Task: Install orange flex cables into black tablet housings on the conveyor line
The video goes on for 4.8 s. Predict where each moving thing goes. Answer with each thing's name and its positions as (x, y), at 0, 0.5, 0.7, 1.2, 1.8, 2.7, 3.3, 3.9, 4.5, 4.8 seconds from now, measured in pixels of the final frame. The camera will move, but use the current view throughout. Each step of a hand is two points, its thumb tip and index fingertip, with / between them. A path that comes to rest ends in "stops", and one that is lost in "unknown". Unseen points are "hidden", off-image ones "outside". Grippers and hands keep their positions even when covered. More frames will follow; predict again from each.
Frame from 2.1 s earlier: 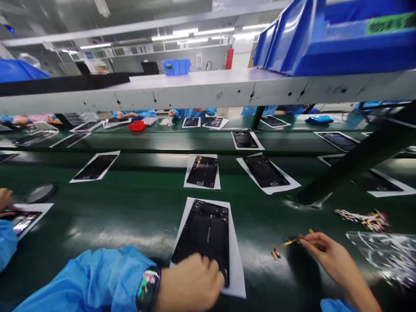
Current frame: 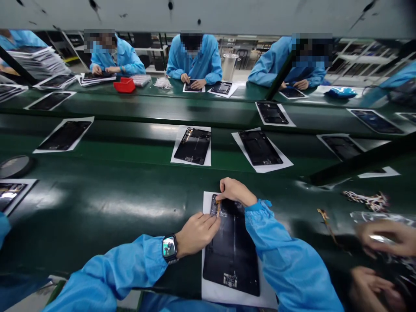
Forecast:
left hand: (215, 226)/(220, 221) (215, 226)/(218, 221) (215, 226)/(218, 223) (216, 230)/(219, 227) (217, 232)/(219, 229) (216, 238)/(220, 225) (212, 252)/(216, 236) (208, 258)/(215, 239) (208, 253)/(210, 241) (207, 250)/(210, 240)
right hand: (218, 199)/(223, 193) (218, 203)/(221, 193) (218, 202)/(220, 194) (218, 201)/(221, 195) (218, 201)/(222, 194) (238, 210)/(231, 212) (229, 234)/(225, 232) (217, 235)/(214, 234) stops

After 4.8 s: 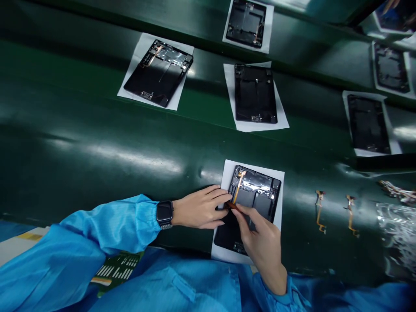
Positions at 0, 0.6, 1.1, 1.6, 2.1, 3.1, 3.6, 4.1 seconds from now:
black tablet housing on white sheet: (248, 211) (248, 211) (248, 211) (250, 218) (264, 215) (292, 79) stops
black tablet housing on white sheet: (255, 94) (255, 94) (255, 94) (255, 94) (255, 94) (221, 83) (236, 131) (246, 211)
orange flex cable: (237, 189) (236, 190) (237, 188) (235, 194) (244, 186) (268, 60) stops
orange flex cable: (319, 212) (319, 212) (319, 212) (319, 212) (311, 206) (310, 194) hidden hidden
left hand: (223, 223)/(225, 212) (222, 221)/(225, 212) (222, 221)/(225, 211) (254, 176)/(257, 163) (254, 157)/(251, 157) (228, 120)/(226, 111) (244, 166)/(251, 163) (268, 268)/(265, 256)
right hand: (238, 213)/(236, 208) (241, 210)/(240, 211) (234, 209)/(230, 207) (325, 202)/(311, 204) (333, 192)/(328, 194) (343, 199)/(328, 191) unknown

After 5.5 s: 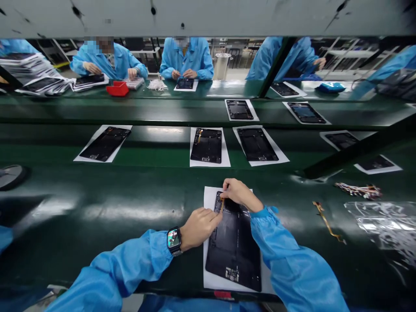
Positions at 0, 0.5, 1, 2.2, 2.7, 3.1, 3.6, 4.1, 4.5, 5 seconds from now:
left hand: (218, 221)/(221, 217) (218, 223)/(222, 218) (219, 225)/(223, 222) (219, 227)/(222, 224) (219, 227)/(222, 225) (220, 232)/(223, 224) (216, 238)/(223, 226) (215, 245)/(222, 230) (215, 249)/(223, 234) (215, 250)/(222, 234)
right hand: (222, 196)/(225, 191) (222, 198)/(223, 192) (224, 197)/(225, 193) (223, 197)/(226, 192) (222, 197)/(226, 193) (240, 199)/(231, 197) (241, 223)/(238, 223) (226, 227)/(224, 227) (220, 227)/(220, 229) (219, 228)/(217, 226)

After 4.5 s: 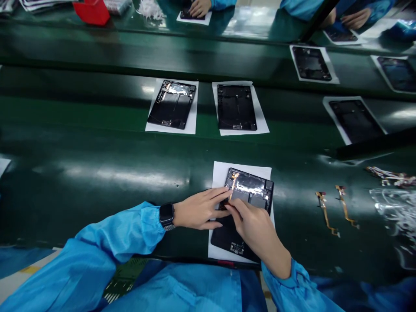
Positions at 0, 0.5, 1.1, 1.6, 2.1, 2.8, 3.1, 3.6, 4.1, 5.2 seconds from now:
black tablet housing on white sheet: (242, 215) (242, 215) (242, 215) (242, 215) (242, 215) (236, 212) (232, 200) (242, 115) (229, 114) (229, 114)
black tablet housing on white sheet: (237, 107) (237, 107) (237, 107) (237, 107) (237, 107) (237, 107) (237, 107) (237, 107) (187, 104) (233, 212)
orange flex cable: (232, 188) (233, 188) (232, 189) (233, 189) (233, 188) (229, 193) (230, 179) (224, 137) (219, 103) (219, 103)
orange flex cable: (326, 215) (326, 215) (326, 215) (326, 215) (326, 215) (326, 215) (327, 210) (307, 206) (296, 191) (300, 239)
left hand: (222, 226)/(231, 211) (222, 226)/(231, 211) (221, 226)/(229, 212) (222, 226)/(232, 212) (222, 226)/(230, 212) (242, 171)/(239, 166) (243, 154)/(240, 156) (257, 87)/(255, 80) (196, 132)/(195, 125) (254, 275)/(244, 257)
right hand: (231, 206)/(230, 207) (230, 207)/(227, 205) (230, 211)/(226, 207) (232, 208)/(228, 207) (229, 208)/(223, 207) (327, 190)/(325, 191) (326, 192)/(323, 192) (324, 189)/(316, 190) (322, 192)/(313, 188) (355, 252)/(334, 234)

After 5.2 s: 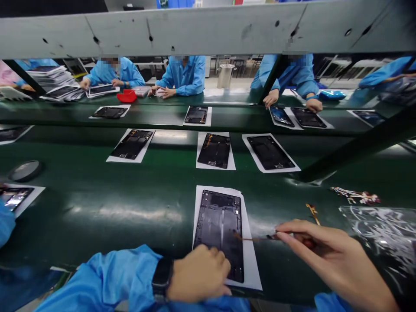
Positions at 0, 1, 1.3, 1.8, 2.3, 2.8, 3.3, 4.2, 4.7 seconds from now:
orange flex cable: (255, 238) (212, 206) (208, 202) stops
left hand: (232, 291)/(222, 272) (199, 217)/(206, 211) (202, 215)/(207, 212) (201, 216)/(208, 213) (202, 217)/(207, 216) (203, 221)/(208, 218) (204, 223)/(207, 221) (206, 226)/(207, 222) (202, 232)/(208, 221)
right hand: (281, 237)/(276, 231) (214, 196)/(215, 199) (209, 194)/(208, 195) (208, 196)/(211, 190) (208, 196)/(210, 190) (210, 196)/(212, 192) (210, 196)/(213, 191) (209, 196)/(213, 191) (225, 202)/(217, 203)

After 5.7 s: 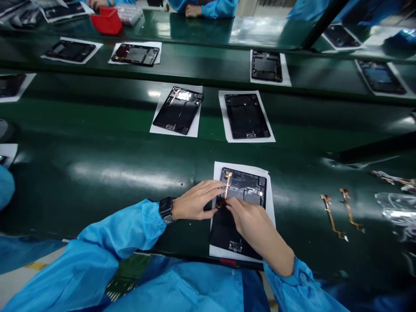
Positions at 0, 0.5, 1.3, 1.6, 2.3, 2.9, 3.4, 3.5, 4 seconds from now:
left hand: (217, 208)/(230, 193) (217, 210)/(229, 193) (218, 209)/(230, 192) (218, 210)/(230, 193) (218, 210)/(229, 194) (217, 206)/(219, 207) stops
right hand: (235, 207)/(227, 208) (225, 207)/(221, 206) (221, 206)/(220, 209) (229, 206)/(227, 207) (234, 199)/(230, 195) (223, 212)/(219, 209) stops

